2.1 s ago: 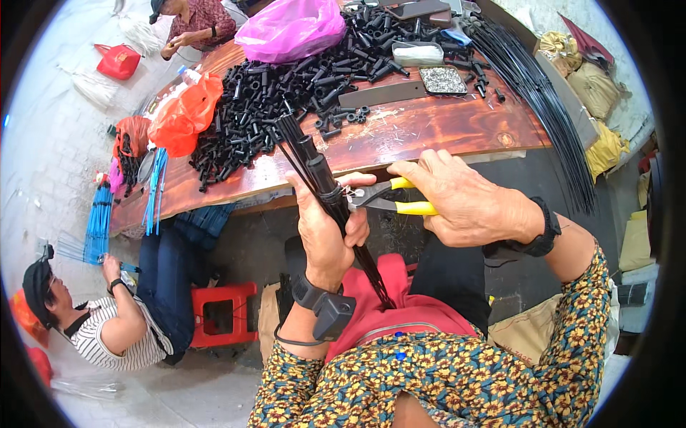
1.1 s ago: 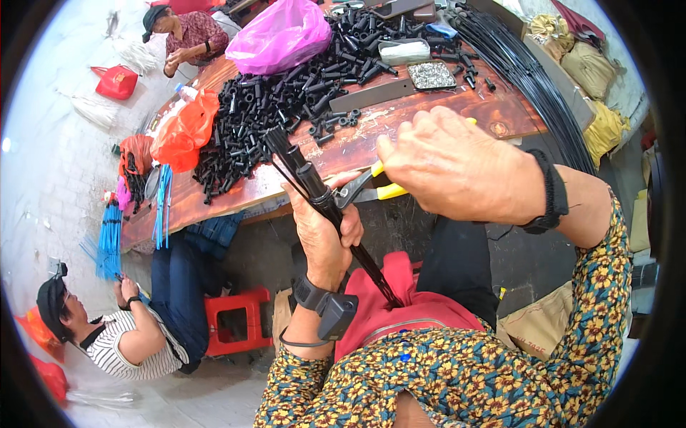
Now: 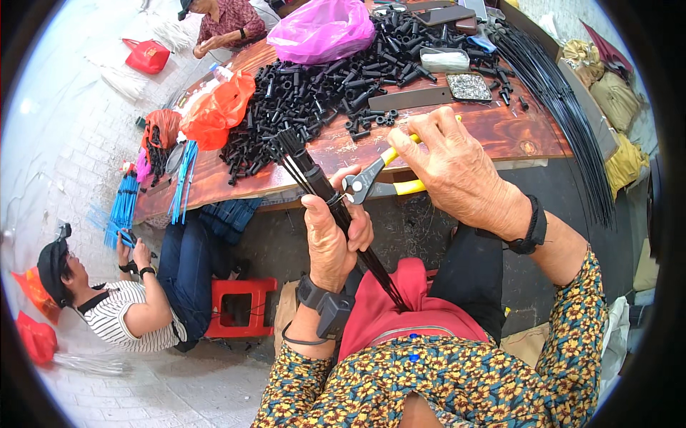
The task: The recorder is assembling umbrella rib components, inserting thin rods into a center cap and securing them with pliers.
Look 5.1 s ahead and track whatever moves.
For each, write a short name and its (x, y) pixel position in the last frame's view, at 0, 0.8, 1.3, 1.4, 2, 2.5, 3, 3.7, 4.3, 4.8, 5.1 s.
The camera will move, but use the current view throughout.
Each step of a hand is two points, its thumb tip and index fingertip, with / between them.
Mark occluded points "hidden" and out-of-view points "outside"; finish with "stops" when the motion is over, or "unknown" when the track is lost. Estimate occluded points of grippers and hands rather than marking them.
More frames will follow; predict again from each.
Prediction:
yellow-handled pliers: (391, 173) (393, 172) (384, 200) (380, 198) (382, 180) (378, 183) (372, 195) (401, 184) (416, 209) (422, 223) (417, 186)
left hand: (295, 200)/(357, 167) (303, 197)/(365, 172) (303, 202)/(368, 172) (299, 201)/(361, 171) (298, 189)/(353, 167) (297, 185)/(345, 165) (296, 184)/(335, 168) (327, 211)/(335, 165) (374, 209)/(371, 177) (381, 214)/(381, 183) (383, 209)/(379, 175)
right hand: (416, 163)/(400, 133) (419, 156)/(401, 129) (380, 211)/(376, 193) (380, 206)/(378, 189) (415, 176)/(396, 143) (415, 186)/(400, 147) (402, 208)/(396, 167) (428, 215)/(406, 191) (444, 241)/(430, 224) (447, 262)/(435, 247) (446, 199)/(430, 159)

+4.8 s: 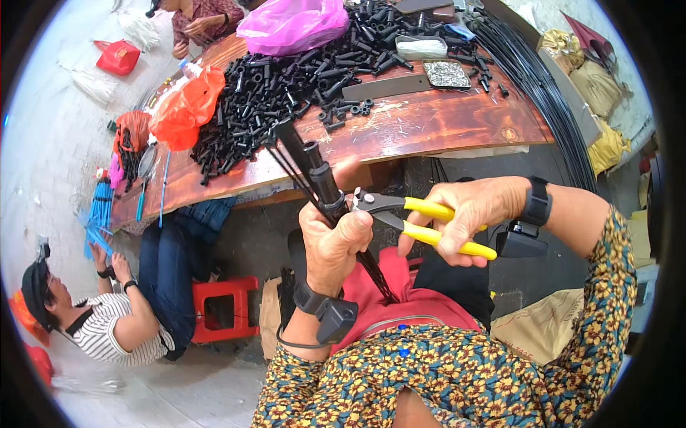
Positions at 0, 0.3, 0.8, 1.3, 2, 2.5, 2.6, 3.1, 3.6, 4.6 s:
yellow-handled pliers: (407, 216) (399, 177) (417, 209) (390, 187) (376, 185) (374, 178) (377, 177) (427, 109) (429, 62) (418, 66)
bundle of black umbrella ribs: (337, 212) (333, 211) (344, 210) (335, 209) (331, 209) (326, 207) (327, 207) (327, 204) (343, 189) (343, 186)
left hand: (364, 209)/(361, 175) (366, 204)/(359, 167) (352, 209)/(377, 176) (280, 177)/(358, 169) (272, 179)/(345, 162) (268, 179)/(341, 161) (271, 178)/(343, 161) (275, 172)/(339, 154) (295, 153)/(351, 150) (300, 153)/(353, 154)
right hand: (436, 256)/(421, 240) (430, 190)/(413, 148) (471, 241)/(451, 232) (425, 209)/(393, 156) (403, 194)/(391, 142) (405, 179)/(395, 144) (407, 179)/(401, 154) (435, 141)/(431, 127) (447, 76)/(446, 69) (435, 78)/(435, 73)

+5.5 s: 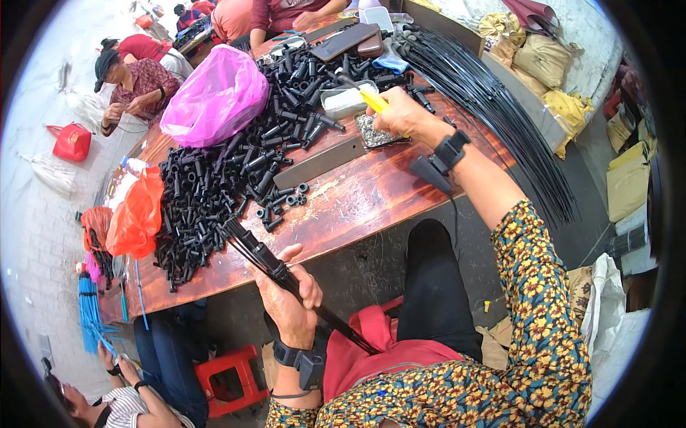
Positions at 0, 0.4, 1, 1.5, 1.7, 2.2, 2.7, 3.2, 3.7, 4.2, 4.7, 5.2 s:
yellow-handled pliers: (367, 96) (349, 170) (289, 274) (282, 292) (287, 297) (301, 283) (309, 277) (307, 285) (304, 288) (303, 285) (264, 281) (313, 290)
bundle of black umbrella ribs: (294, 287) (293, 301) (283, 331) (284, 331) (285, 330) (286, 329) (284, 326) (284, 325) (282, 325) (283, 325) (281, 334) (273, 333)
left hand: (244, 269)/(299, 249) (237, 285)/(294, 247) (277, 309)/(281, 279) (233, 321)/(270, 273) (224, 317)/(267, 269) (226, 314)/(273, 271) (226, 310)/(274, 268) (227, 310)/(274, 270) (227, 311)/(273, 271) (228, 310)/(273, 270) (217, 320)/(271, 277) (214, 321)/(278, 283)
right hand: (375, 128)/(372, 117) (332, 217)/(323, 197) (290, 312)/(277, 289) (277, 302)/(269, 286) (274, 303)/(267, 290) (280, 304)/(271, 290) (279, 299)/(275, 284) (279, 302)/(274, 292) (278, 305)/(270, 297) (278, 304)/(270, 295) (270, 314)/(256, 293) (351, 278)/(342, 268)

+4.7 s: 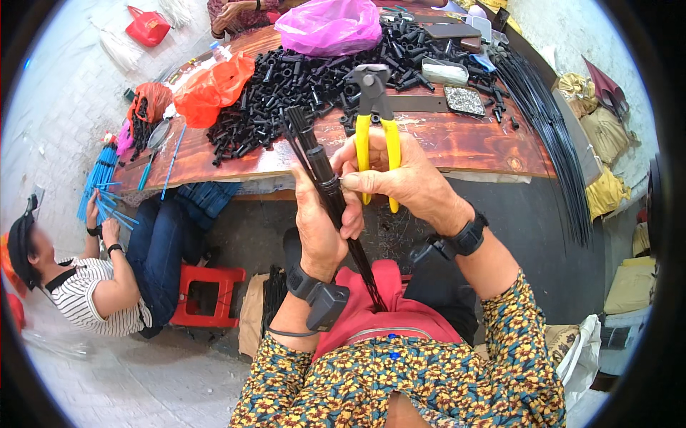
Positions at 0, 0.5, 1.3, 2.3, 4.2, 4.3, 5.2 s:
yellow-handled pliers: (376, 128) (383, 185) (378, 180) (385, 189) (472, 136) stops
bundle of black umbrella ribs: (338, 211) (330, 207) (332, 211) (327, 214) (308, 219) (304, 218) (320, 242)
left hand: (288, 168)/(353, 157) (281, 170)/(354, 166) (280, 170)/(354, 162) (278, 170)/(351, 164) (254, 176)/(306, 148) (258, 176)/(301, 150) (167, 194)/(185, 177)
right hand: (352, 173)/(346, 152) (414, 191)/(412, 178) (419, 188)/(401, 152) (418, 195)/(420, 182) (440, 169)/(445, 161) (426, 193)/(427, 189) (348, 286)/(342, 255)

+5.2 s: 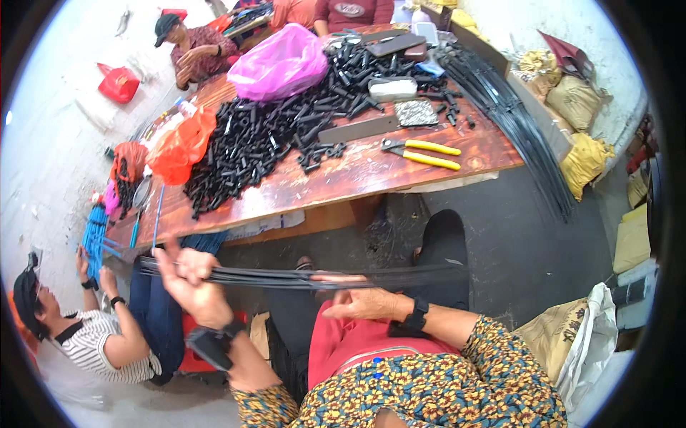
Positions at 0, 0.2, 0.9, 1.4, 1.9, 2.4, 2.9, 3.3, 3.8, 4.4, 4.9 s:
bundle of black umbrella ribs: (295, 279) (395, 284) (333, 242) (324, 223) (333, 214) (338, 208) (334, 208) (320, 218) (315, 217) (315, 210) (318, 211)
left hand: (152, 253)/(165, 237) (256, 245)/(285, 235) (318, 193)/(297, 155) (304, 175)/(307, 146) (281, 127)/(312, 145) (283, 119)/(316, 124) (281, 121)/(309, 128) (268, 130)/(291, 137) (268, 128)/(268, 135) (272, 141)/(278, 131) (265, 134)/(269, 129)
right hand: (331, 315)/(322, 287) (340, 298)/(329, 271) (341, 300)/(354, 290) (295, 157)/(301, 161) (314, 143)/(322, 131) (330, 126)/(315, 118) (319, 123)/(318, 113) (300, 143)/(295, 141) (281, 141)/(294, 136) (288, 131)/(292, 145) (281, 138)/(296, 154)

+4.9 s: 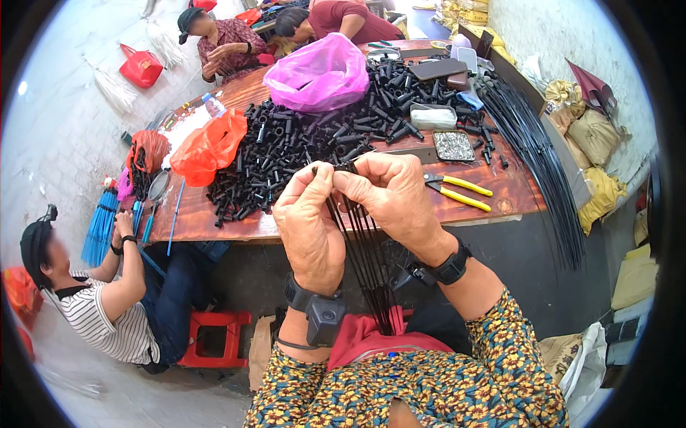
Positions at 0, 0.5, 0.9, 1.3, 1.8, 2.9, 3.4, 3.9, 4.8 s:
bundle of black umbrella ribs: (368, 253) (372, 254) (394, 238) (422, 228) (429, 225) (359, 253) stops
small black plastic center cap: hidden hidden hidden hidden hidden (321, 150) (316, 156) (319, 160) (319, 165)
left hand: (321, 169)/(325, 163) (328, 167)/(330, 164) (331, 170)/(338, 161) (367, 196)/(364, 184) (373, 182)/(366, 172) (305, 143)/(311, 139) (304, 148)/(310, 144) (301, 154)/(315, 148) (316, 171)/(325, 153)
right hand: (338, 175)/(349, 192) (343, 175)/(351, 193) (385, 154)/(378, 169) (433, 144)/(422, 154) (436, 145)/(428, 161) (329, 180)/(342, 195) (325, 183)/(334, 196) (326, 181)/(348, 194) (333, 180)/(335, 194)

